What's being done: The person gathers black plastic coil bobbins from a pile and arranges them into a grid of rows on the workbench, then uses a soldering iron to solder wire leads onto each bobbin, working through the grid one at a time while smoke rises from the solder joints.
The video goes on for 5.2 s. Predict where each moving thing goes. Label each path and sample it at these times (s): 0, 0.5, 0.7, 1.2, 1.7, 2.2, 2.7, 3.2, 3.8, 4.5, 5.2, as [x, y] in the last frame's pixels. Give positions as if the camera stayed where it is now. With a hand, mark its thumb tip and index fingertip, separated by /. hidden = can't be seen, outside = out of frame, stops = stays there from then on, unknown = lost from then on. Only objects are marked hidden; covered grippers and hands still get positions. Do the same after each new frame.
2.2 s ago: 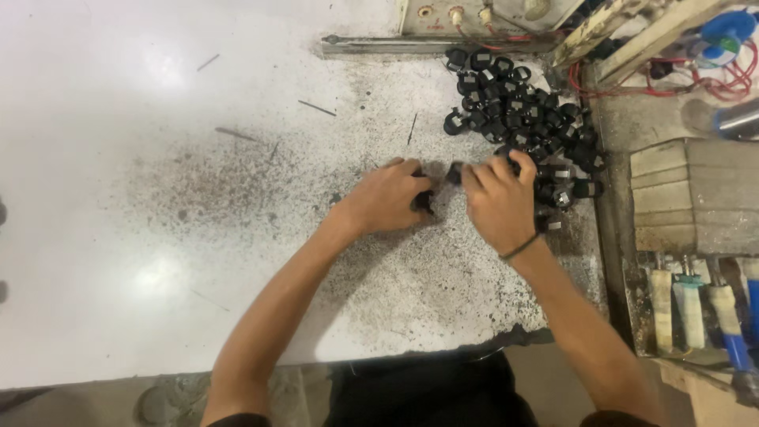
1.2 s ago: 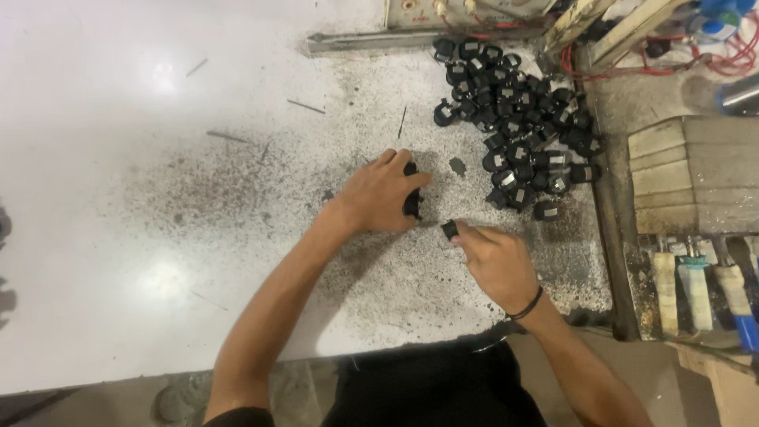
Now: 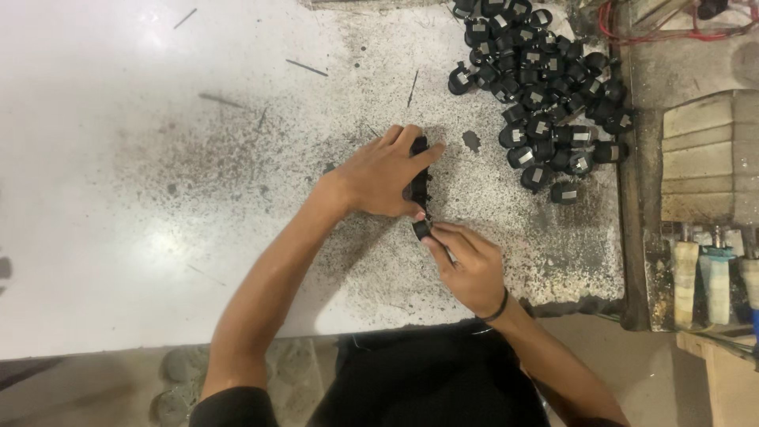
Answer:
black coil bobbin: hidden [492, 182] [450, 230] [422, 241] [424, 243] hidden hidden hidden [421, 233] stops
black coil bobbin: hidden hidden hidden hidden [484, 177] [424, 263] [425, 267] hidden hidden [421, 251] [421, 251]
black coil bobbin: [535, 178] [535, 178] [535, 178] [535, 178] [535, 178] [535, 178] [512, 204] [426, 289] [424, 281] [421, 270] [421, 270]
black coil bobbin: hidden hidden hidden hidden hidden hidden hidden hidden [506, 179] [421, 290] [421, 290]
left hand: [419, 223]/[442, 144] [417, 246]/[452, 145] [414, 240]/[433, 150] [416, 237]/[435, 146] [423, 240]/[442, 140] [416, 256]/[421, 247] [419, 277]/[423, 266] [422, 278]/[424, 270] [417, 300]/[425, 290] [426, 115]/[433, 93] [420, 128]/[425, 105]
right hand: [421, 245]/[429, 235] [476, 196]/[498, 178] [447, 249]/[461, 227] [419, 256]/[431, 255] [496, 194]/[496, 173] [427, 281]/[439, 278] [508, 218]/[518, 202] [426, 306]/[432, 301] [492, 184]/[513, 164] [440, 101]/[432, 89] [448, 96]/[466, 72]

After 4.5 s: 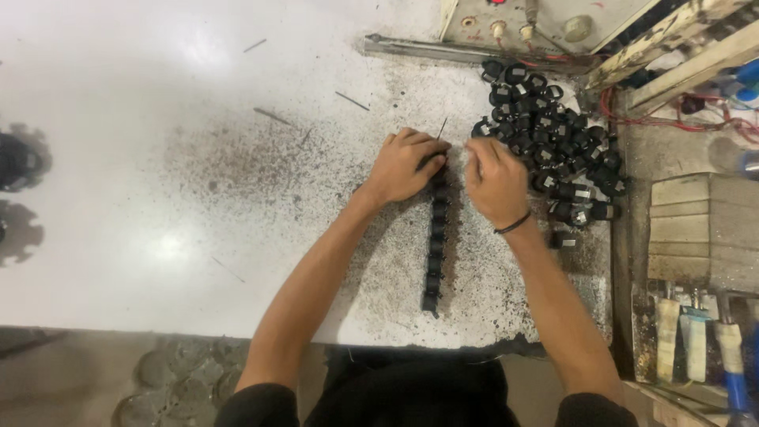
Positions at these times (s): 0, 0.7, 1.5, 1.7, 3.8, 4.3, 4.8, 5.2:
black coil bobbin: hidden hidden hidden hidden [489, 214] [489, 213] [472, 221] [459, 212]
left hand: [455, 151]/[463, 135] [447, 162]/[454, 144] [467, 158]/[479, 154] [466, 158]/[483, 152] unknown
right hand: [467, 142]/[463, 131] [474, 139]/[492, 122] [463, 187]/[477, 187] [470, 193]/[479, 187] [490, 221]/[494, 211] [488, 224]/[493, 211] [476, 225]/[480, 221] [466, 218]/[474, 224]

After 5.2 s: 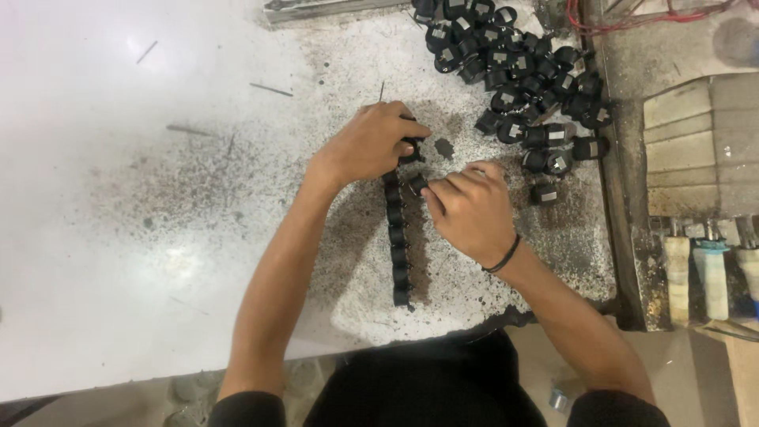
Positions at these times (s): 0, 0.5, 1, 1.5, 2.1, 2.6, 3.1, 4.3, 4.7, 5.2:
black coil bobbin: [416, 185] [413, 167] [414, 164] hidden hidden hidden hidden [420, 173] stops
black coil bobbin: hidden [470, 146] [434, 206] [422, 188] hidden hidden hidden [422, 191] stops
black coil bobbin: hidden hidden hidden [472, 125] [424, 213] stops
black coil bobbin: hidden hidden hidden hidden [511, 129] [427, 232] [426, 231] hidden hidden [427, 234]
black coil bobbin: hidden hidden hidden hidden hidden [518, 119] [488, 149] hidden hidden hidden
black coil bobbin: hidden hidden hidden hidden hidden hidden hidden [471, 260] [438, 284] [435, 275]
black coil bobbin: hidden hidden hidden hidden hidden hidden hidden [537, 170] [537, 170] [502, 229]
left hand: [411, 153]/[428, 136] [418, 187]/[433, 136] [421, 184]/[434, 135] [426, 197]/[438, 130] [425, 202]/[438, 129] [425, 225]/[440, 127] [427, 242]/[452, 141] [432, 272]/[436, 258] [427, 269]/[431, 259] [422, 273]/[434, 268]
right hand: [425, 190]/[436, 194] [476, 153]/[465, 134] [438, 205]/[445, 197] [488, 140]/[484, 119] [512, 154]/[510, 128] [433, 250]/[441, 244] [496, 159]/[498, 155] [465, 275]/[471, 245] [441, 296]/[444, 275] [514, 164]/[529, 159]

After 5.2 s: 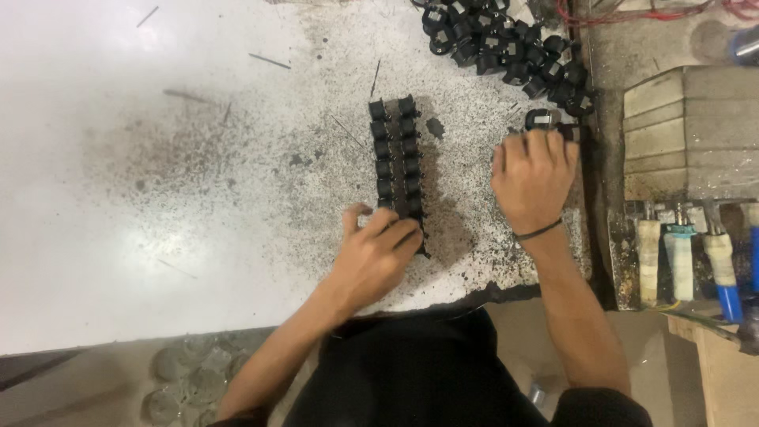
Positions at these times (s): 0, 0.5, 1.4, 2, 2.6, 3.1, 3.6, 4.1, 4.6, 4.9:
black coil bobbin: [486, 202] [454, 252] [417, 265] stops
black coil bobbin: hidden hidden [484, 138] [431, 95] [429, 95] hidden hidden hidden [431, 99] [432, 101]
black coil bobbin: hidden hidden hidden hidden [455, 80] [436, 118] [435, 118] hidden hidden hidden
black coil bobbin: hidden hidden hidden hidden hidden hidden [462, 140] [436, 137] stops
black coil bobbin: hidden hidden hidden hidden hidden hidden hidden hidden [457, 154] [435, 162]
left hand: [407, 242]/[419, 236] [414, 258]/[419, 251] [419, 130]/[419, 121] [400, 105]/[410, 88] [412, 109]/[419, 83] [434, 99]/[440, 96] [431, 131]/[441, 118] [438, 147]/[451, 113] [434, 156]/[451, 115] [434, 155]/[451, 114]
right hand: [500, 144]/[514, 139] [454, 264]/[459, 253] [480, 150]/[490, 127] [466, 55]/[455, 39] [453, 96]/[449, 73] [440, 134]/[448, 129] [458, 152]/[469, 133] [511, 83]/[502, 69] [463, 169]/[464, 151] [448, 161]/[455, 163]

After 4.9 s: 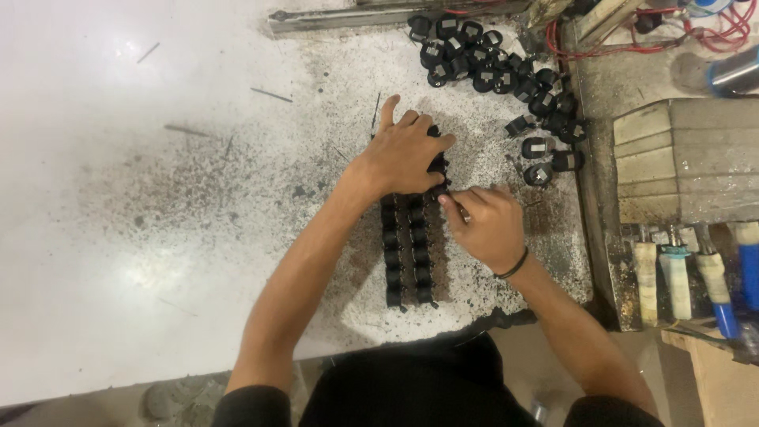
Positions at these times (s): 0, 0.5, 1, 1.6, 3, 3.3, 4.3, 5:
black coil bobbin: [519, 126] [469, 186] [445, 213] stops
black coil bobbin: [537, 147] [537, 147] [537, 147] [494, 198] hidden hidden hidden [446, 234]
black coil bobbin: [537, 174] [537, 174] [537, 174] [537, 174] [454, 267] [451, 257] hidden hidden
black coil bobbin: [567, 160] [567, 160] [567, 160] [567, 160] [567, 160] [567, 160] [454, 276] hidden
black coil bobbin: hidden hidden hidden hidden hidden hidden [582, 137] [520, 240]
left hand: [436, 183]/[451, 143] [439, 202]/[452, 135] [440, 203]/[448, 140] [441, 228]/[470, 132] [443, 242]/[446, 236] [439, 244]/[446, 238] [443, 271]/[450, 262] [452, 290]/[453, 280]
right hand: [451, 191]/[458, 192] [476, 192]/[472, 172] [453, 225]/[459, 220] [479, 211]/[501, 199] [459, 275]/[464, 271] [542, 177]/[567, 170] [456, 289]/[461, 285] [531, 244]/[534, 242]

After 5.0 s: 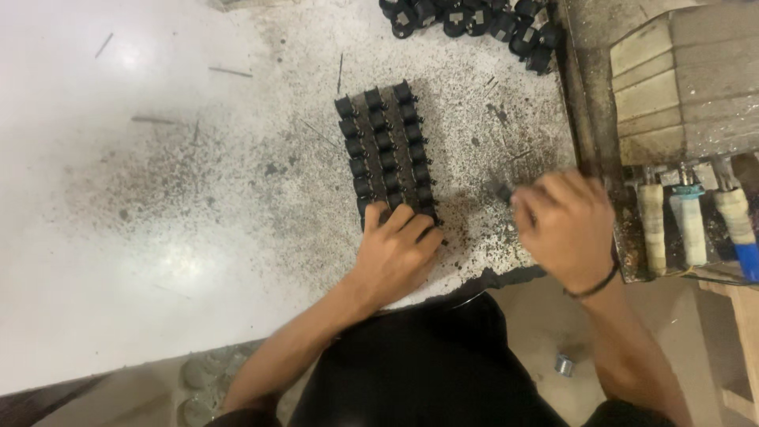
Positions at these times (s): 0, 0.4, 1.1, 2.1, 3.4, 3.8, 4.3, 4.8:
black coil bobbin: [504, 192] [442, 257] [435, 251] stops
black coil bobbin: hidden hidden hidden [461, 82] [435, 101] [434, 104] stops
black coil bobbin: hidden hidden hidden hidden [496, 57] [440, 138] stops
black coil bobbin: hidden hidden hidden hidden hidden [525, 38] [486, 132] [443, 162]
left hand: [435, 251]/[434, 240] [432, 252]/[436, 241] [428, 210]/[428, 207] [424, 68]/[426, 52] [440, 127]/[448, 80] [437, 129]/[447, 86] [444, 147]/[451, 76] [442, 151]/[448, 78]
right hand: [519, 195]/[522, 192] [445, 261]/[452, 263] [590, 116]/[597, 91] [466, 84]/[465, 71] [494, 65]/[496, 38] [449, 143]/[461, 141] [508, 139]/[493, 113] [485, 124]/[487, 118]

